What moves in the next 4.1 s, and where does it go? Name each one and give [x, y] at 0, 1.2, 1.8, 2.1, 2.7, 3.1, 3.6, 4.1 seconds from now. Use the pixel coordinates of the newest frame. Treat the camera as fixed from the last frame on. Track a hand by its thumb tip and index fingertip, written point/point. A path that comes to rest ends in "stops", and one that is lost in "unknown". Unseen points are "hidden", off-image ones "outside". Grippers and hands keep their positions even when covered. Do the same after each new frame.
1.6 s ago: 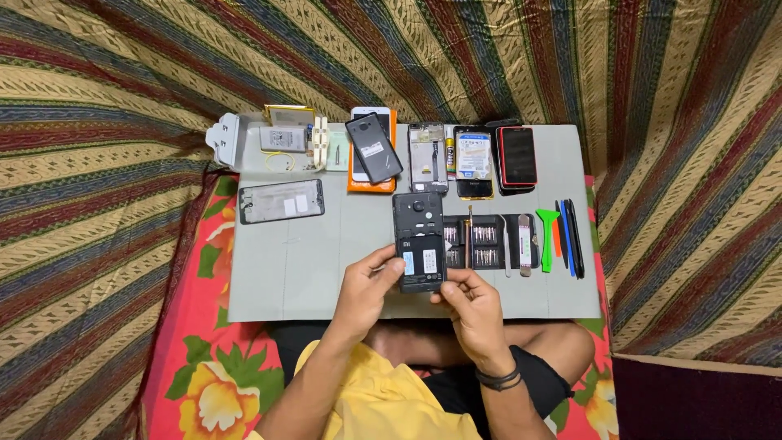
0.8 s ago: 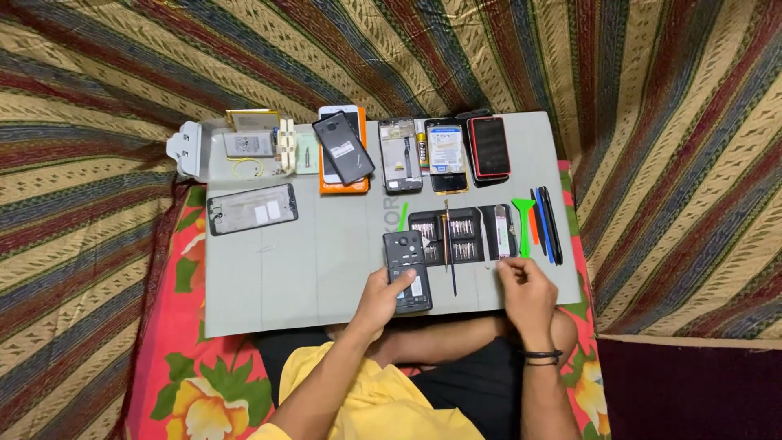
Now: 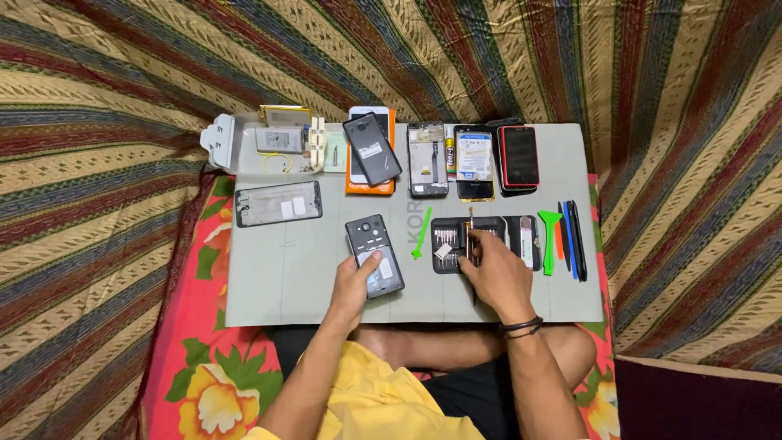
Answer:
black smartphone with exposed battery: [374, 255] [399, 279] [399, 287] stops
gold precision screwdriver: [469, 243] [485, 233] [459, 242] [455, 239] [445, 240] [446, 243] [445, 251] [442, 249]
left hand: [381, 249]/[381, 259] [375, 264]/[415, 262] [372, 265]/[417, 266] [374, 266]/[418, 268] [376, 265]/[417, 268] [377, 265]/[417, 270] [377, 268]/[414, 272] [384, 270]/[412, 272]
right hand: [465, 261]/[472, 236] [486, 242]/[515, 200] [447, 247]/[501, 237] [444, 245]/[492, 236] [442, 243]/[479, 236] [445, 245]/[486, 234] [439, 252]/[447, 245] [449, 246]/[466, 255]

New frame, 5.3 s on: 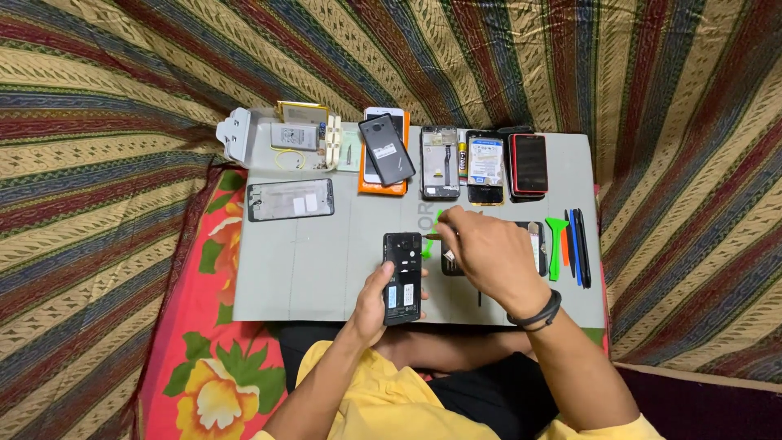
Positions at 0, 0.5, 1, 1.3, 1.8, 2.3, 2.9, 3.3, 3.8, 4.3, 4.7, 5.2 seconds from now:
black smartphone with exposed battery: [402, 277] [399, 275] [398, 273] [399, 272] [401, 274] [400, 272] [397, 269] [379, 266] [371, 266] stops
gold precision screwdriver: [437, 236] [434, 233] [432, 231] [431, 232] [434, 234] [437, 233] [444, 233] [428, 189] [411, 167] [406, 167] [410, 163] hidden
left hand: [387, 262]/[413, 266] [385, 258]/[410, 264] [382, 254]/[410, 261] [384, 254]/[413, 262] [385, 254]/[415, 261] [383, 254]/[416, 260] [380, 250]/[414, 257] [361, 249]/[391, 252] [355, 248]/[379, 250] stops
right hand: [443, 226]/[448, 223] [432, 224]/[435, 204] [431, 231]/[433, 206] [440, 226]/[435, 211] [443, 236]/[435, 225] [445, 236]/[439, 233] [441, 237]/[439, 226] [427, 193]/[420, 175] [414, 173]/[402, 159] [405, 170]/[397, 155] [405, 165]/[405, 160] [399, 164]/[402, 163]

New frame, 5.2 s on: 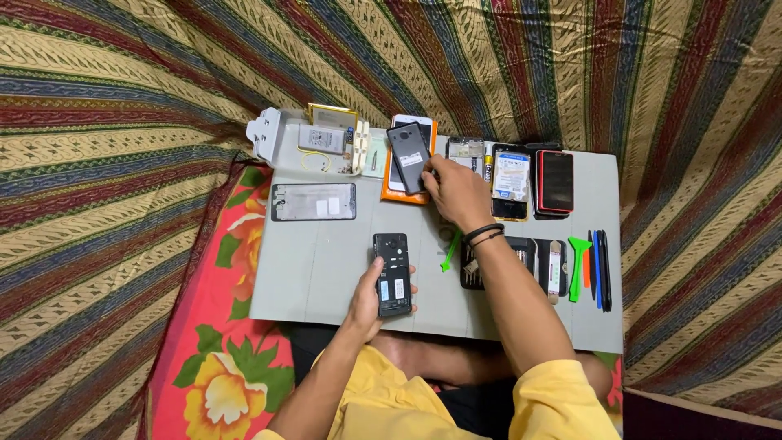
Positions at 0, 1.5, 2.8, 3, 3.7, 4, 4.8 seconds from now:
black smartphone with exposed battery: [392, 275] [424, 283] stops
left hand: [378, 256]/[401, 261] [411, 262]/[435, 264] [422, 270]/[440, 259] [422, 270]/[439, 259] [420, 268]/[432, 251] [417, 267]/[429, 251] [417, 267]/[426, 249]
right hand: [428, 175]/[431, 174] [443, 255]/[446, 248] [446, 258]/[461, 249] [450, 256]/[461, 250] [454, 247]/[461, 257] [451, 250]/[452, 250] [452, 246]/[454, 252]

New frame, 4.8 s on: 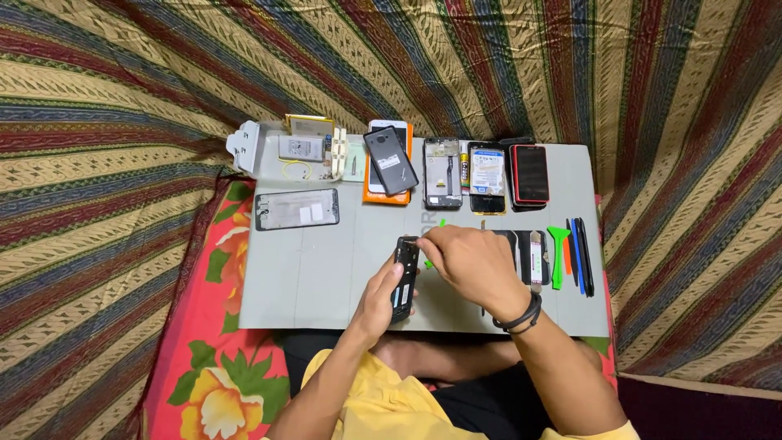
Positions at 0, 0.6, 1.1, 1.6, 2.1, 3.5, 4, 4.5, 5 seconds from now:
black smartphone with exposed battery: [404, 280] [404, 278] [398, 274] [396, 274] [396, 276] [385, 270] [379, 269] stops
gold precision screwdriver: [418, 241] [422, 243] [426, 236] [420, 239] [421, 240] [416, 219] [410, 170] [410, 166] [422, 161]
left hand: [398, 264]/[407, 246] [398, 263]/[405, 244] [390, 260]/[399, 246] [390, 260]/[399, 244] [391, 259]/[397, 244] [379, 255]/[380, 239] [373, 257]/[375, 242] stops
right hand: [429, 241]/[432, 246] [420, 246]/[418, 241] [418, 239]/[417, 230] [411, 243]/[412, 240] [412, 245]/[412, 238] [413, 222]/[410, 211] [410, 174]/[410, 167] [407, 170]/[406, 167] [415, 163]/[422, 164]

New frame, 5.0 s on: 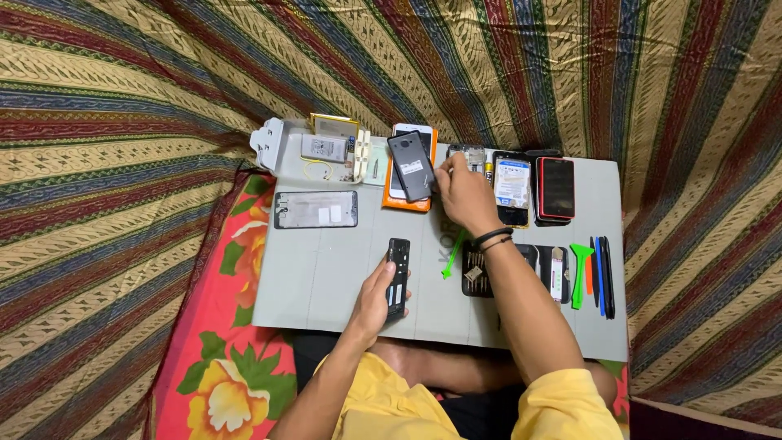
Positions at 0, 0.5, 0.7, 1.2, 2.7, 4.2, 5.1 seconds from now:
black smartphone with exposed battery: [397, 279] [409, 268] [415, 270] stops
gold precision screwdriver: [447, 170] [464, 197] [469, 214] [443, 258] [437, 255] [444, 253] [445, 254]
left hand: [391, 263]/[395, 250] [385, 247]/[421, 251] [395, 253]/[423, 253] [403, 255]/[423, 252] [407, 259]/[412, 237] stops
right hand: [440, 172]/[446, 174] [471, 198]/[456, 186] [484, 222]/[468, 208] [439, 258]/[436, 254] [439, 255]/[442, 255] stops

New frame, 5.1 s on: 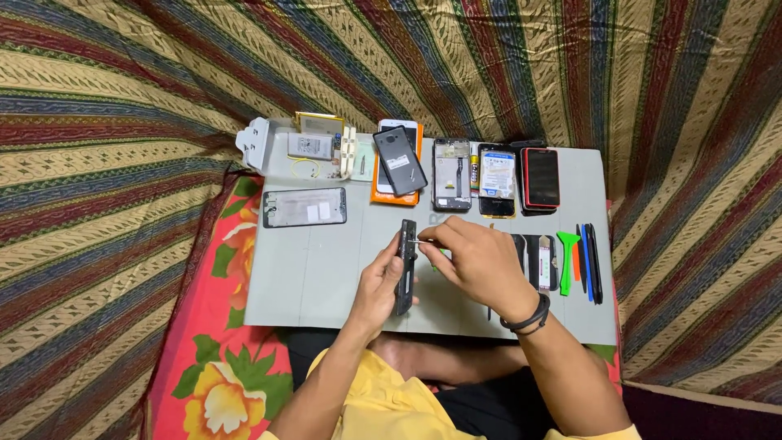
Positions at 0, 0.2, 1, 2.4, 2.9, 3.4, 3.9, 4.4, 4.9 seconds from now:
black smartphone with exposed battery: [406, 266] [406, 267] [388, 260] [382, 253] [395, 254] stops
gold precision screwdriver: [431, 243] [433, 246] [430, 212] [427, 207] [414, 251] [414, 250] [412, 250] [419, 250] [421, 248]
left hand: [398, 255]/[401, 232] [398, 255]/[402, 233] [376, 248]/[381, 232] [357, 239]/[389, 236] [370, 240]/[403, 245] [376, 245]/[405, 249] [381, 245]/[394, 230] stops
right hand: [426, 245]/[427, 238] [427, 248]/[428, 240] [425, 215]/[420, 197] [421, 213]/[422, 207] [413, 254]/[406, 246] [414, 251]/[408, 248] [419, 252]/[417, 253] [415, 256]/[416, 245] [415, 254]/[421, 245]

